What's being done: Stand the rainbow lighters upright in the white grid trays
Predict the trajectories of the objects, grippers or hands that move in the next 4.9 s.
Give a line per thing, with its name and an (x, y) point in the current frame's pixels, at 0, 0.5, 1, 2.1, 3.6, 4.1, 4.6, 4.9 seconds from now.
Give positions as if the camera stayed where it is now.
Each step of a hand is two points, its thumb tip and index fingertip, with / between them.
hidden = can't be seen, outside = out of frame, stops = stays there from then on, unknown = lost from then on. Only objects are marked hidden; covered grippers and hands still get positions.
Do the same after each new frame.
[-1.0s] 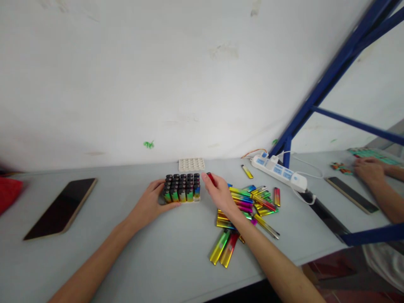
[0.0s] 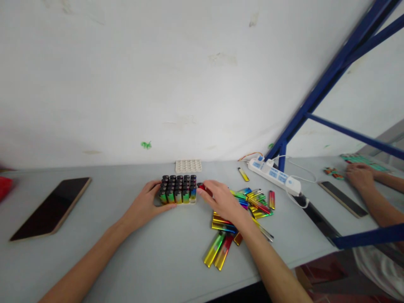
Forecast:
white grid tray full of lighters: (179, 191) (179, 191) (179, 192) (194, 168) stops
white grid tray: (189, 166) (189, 166) (189, 166) (184, 204) (195, 203) (193, 204) (198, 204) (197, 205)
red and gold lighter: (203, 189) (195, 197) (206, 171) stops
blue and gold lighter: (218, 186) (218, 186) (218, 186) (218, 186) (210, 172) (212, 181) stops
left hand: (175, 204)/(169, 188) (176, 204)/(170, 187) (177, 204)/(171, 186) (190, 177)/(184, 169) (183, 216)/(185, 196) (180, 216)/(180, 197) (186, 216)/(183, 198) (187, 218)/(184, 199)
right hand: (194, 189)/(204, 198) (191, 204)/(196, 205) (204, 174)/(201, 173) (191, 211)/(192, 212) (205, 170)/(203, 179) (201, 175)/(211, 189) (202, 176)/(211, 189) (200, 177)/(206, 188)

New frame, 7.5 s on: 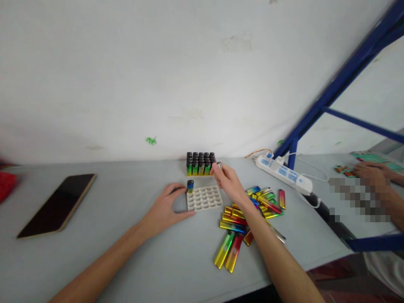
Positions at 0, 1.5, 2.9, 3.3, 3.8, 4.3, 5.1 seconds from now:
silver and gold lighter: (219, 167) (204, 195) (192, 189) stops
red and gold lighter: (234, 252) (234, 252) (234, 251) (229, 196) (216, 187) (213, 186) (204, 191)
right hand: (211, 163)/(214, 174) (196, 186)/(204, 195) (235, 265)/(224, 253) (223, 190)/(218, 195) (210, 172)/(211, 187) (210, 165)/(213, 191) (196, 183)/(203, 192)

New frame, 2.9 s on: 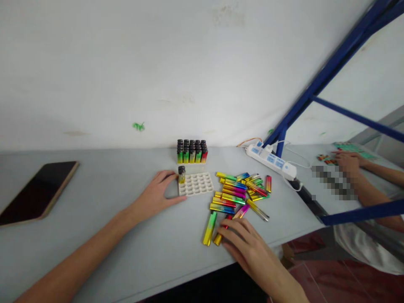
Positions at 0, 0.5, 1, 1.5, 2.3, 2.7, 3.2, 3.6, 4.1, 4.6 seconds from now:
red and gold lighter: (222, 231) (218, 182) (205, 173) (203, 173) (194, 178) (185, 178) (182, 180) stops
blue and gold lighter: (242, 177) (242, 177) (242, 177) (242, 177) (242, 177) (242, 177) (242, 177) (240, 176) (229, 158) (207, 164)
right hand: (222, 243)/(213, 233) (213, 177)/(208, 181) (199, 159)/(201, 174) (200, 153)/(203, 178) (185, 170)/(194, 179) (178, 178)/(188, 187) (191, 171)/(199, 174) (242, 177)/(238, 174) (229, 153)/(229, 155) (198, 160)/(202, 171)

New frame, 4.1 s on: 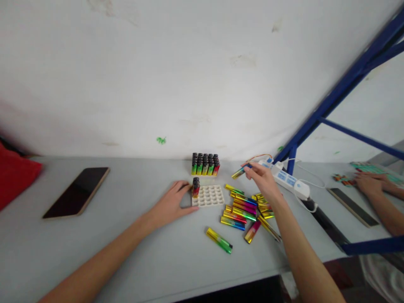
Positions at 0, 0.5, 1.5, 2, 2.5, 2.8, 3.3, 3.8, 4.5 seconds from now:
white grid tray: (208, 196) (207, 196) (205, 197) (203, 200) (201, 200) (203, 197) (207, 195) (207, 194) (204, 196)
blue and gold lighter: (241, 172) (220, 176) (220, 185) (205, 192) (196, 192) stops
green and gold lighter: (234, 189) (234, 189) (234, 189) (234, 189) (234, 189) (233, 189) (230, 188) (233, 174) (219, 183)
right hand: (241, 167)/(240, 169) (212, 171)/(214, 183) (209, 180)/(215, 192) (197, 191)/(204, 198) (192, 198)/(195, 195) (202, 202)/(207, 200) (233, 190)/(233, 192) (228, 169)/(232, 176) (208, 180)/(216, 196)

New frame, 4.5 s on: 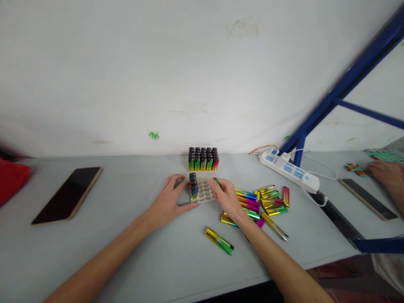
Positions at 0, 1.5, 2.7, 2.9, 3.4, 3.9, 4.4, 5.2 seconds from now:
green and gold lighter: (217, 183) (189, 200) stops
blue and gold lighter: hidden hidden (217, 163) (215, 175) (213, 179) (205, 181) (197, 181) (196, 180)
left hand: (197, 203)/(192, 184) (197, 202)/(192, 184) (191, 207)/(192, 186) (189, 209)/(191, 188) (189, 209)/(190, 188) (189, 209)/(190, 187) stops
right hand: (206, 178)/(216, 193) (221, 186)/(223, 190) (224, 150)/(222, 155) (208, 162)/(208, 168) (203, 174)/(210, 187) (197, 175)/(205, 185) (194, 186)/(198, 187) (265, 186)/(268, 183)

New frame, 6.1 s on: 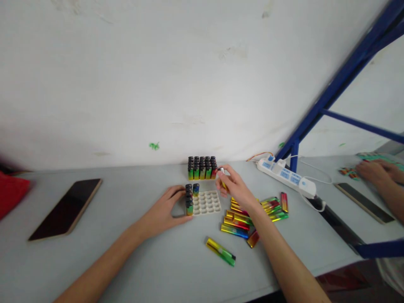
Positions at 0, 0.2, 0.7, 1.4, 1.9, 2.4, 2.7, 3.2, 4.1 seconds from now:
silver and gold lighter: (223, 178) (216, 183) (217, 186) (202, 192) (198, 194) stops
green and gold lighter: (221, 252) (221, 252) (221, 252) (221, 252) (221, 252) (222, 253) (218, 215) (213, 182) (214, 186)
right hand: (215, 171)/(214, 174) (204, 179)/(213, 189) (208, 184)/(215, 195) (197, 194)/(202, 199) (200, 195)/(204, 196) (229, 261)/(221, 254) (217, 220)/(220, 212) (206, 172)/(210, 187) (204, 182)/(207, 193)

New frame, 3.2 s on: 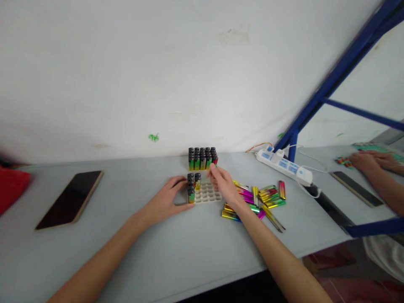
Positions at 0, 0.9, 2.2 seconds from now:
green and gold lighter: (213, 172) (213, 177) (198, 188)
right hand: (206, 163)/(210, 178) (205, 173)/(207, 183) (224, 182)/(224, 182)

